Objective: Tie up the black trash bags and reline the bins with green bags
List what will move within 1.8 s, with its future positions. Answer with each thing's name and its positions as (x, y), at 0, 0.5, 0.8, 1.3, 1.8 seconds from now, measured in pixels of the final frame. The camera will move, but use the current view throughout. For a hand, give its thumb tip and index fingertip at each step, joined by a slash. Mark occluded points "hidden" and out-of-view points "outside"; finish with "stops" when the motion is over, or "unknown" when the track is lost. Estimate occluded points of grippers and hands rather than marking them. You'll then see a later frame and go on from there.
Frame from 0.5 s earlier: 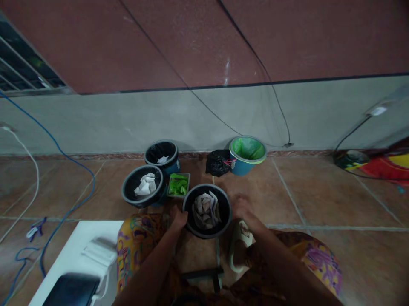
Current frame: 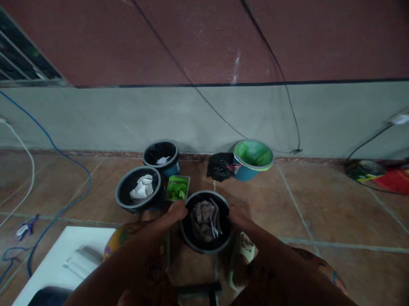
blue plastic bin: (206, 223) (207, 224) (205, 223) (205, 217) (222, 216)
grey bin rim ring: (206, 222) (207, 222) (230, 174) (253, 161) (254, 159)
black trash bag with red drawstring: (206, 221) (207, 222) (205, 220) (205, 216) (222, 216)
left hand: (185, 210)/(186, 212) (183, 207)/(184, 207) (191, 186)/(185, 182) (200, 190)/(198, 187) (242, 164)/(241, 165)

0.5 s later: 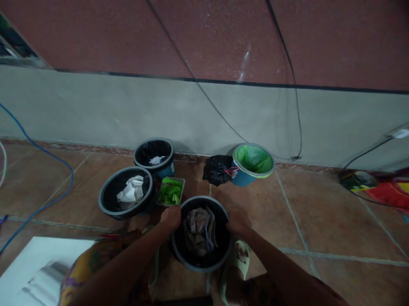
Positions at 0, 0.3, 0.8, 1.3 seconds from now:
blue plastic bin: (202, 235) (200, 236) (200, 228) (219, 227)
grey bin rim ring: (202, 234) (230, 181) (254, 167) (255, 166)
black trash bag with red drawstring: (201, 232) (200, 233) (200, 226) (218, 228)
left hand: (176, 216)/(178, 215) (186, 194)/(180, 188) (196, 197)/(194, 193) (243, 171)/(241, 172)
right hand: (229, 226)/(226, 225) (249, 197)/(250, 199) (254, 185)/(254, 186) unknown

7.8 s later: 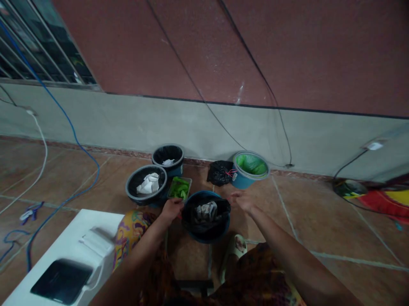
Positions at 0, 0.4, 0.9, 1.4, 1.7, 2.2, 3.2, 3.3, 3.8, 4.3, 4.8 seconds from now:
left hand: (184, 205)/(186, 203) (205, 198)/(211, 192) (207, 192)/(214, 182) (206, 208)/(208, 208) (205, 210)/(206, 206) (210, 194)/(209, 202) (209, 202)/(213, 196) (212, 206)/(215, 200) (212, 194)/(210, 204) (207, 202)/(211, 205) (206, 198)/(208, 198)
right hand: (230, 198)/(228, 198) (216, 197)/(213, 195) (205, 201)/(206, 202) unknown

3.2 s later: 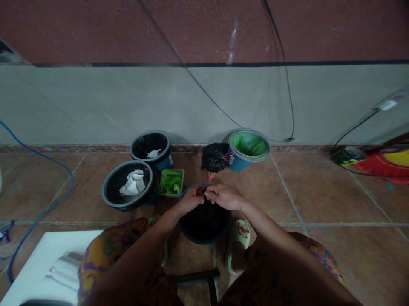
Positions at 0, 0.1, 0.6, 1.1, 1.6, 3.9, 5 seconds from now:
left hand: (204, 202)/(208, 192) (208, 205)/(212, 197) (207, 191)/(207, 202) (203, 200)/(208, 203) (201, 196)/(203, 195) (199, 198)/(195, 204) (206, 196)/(205, 197)
right hand: (204, 193)/(210, 202) (203, 195)/(209, 204) (207, 187)/(205, 192) (211, 201)/(212, 206) (207, 193)/(200, 191) unknown

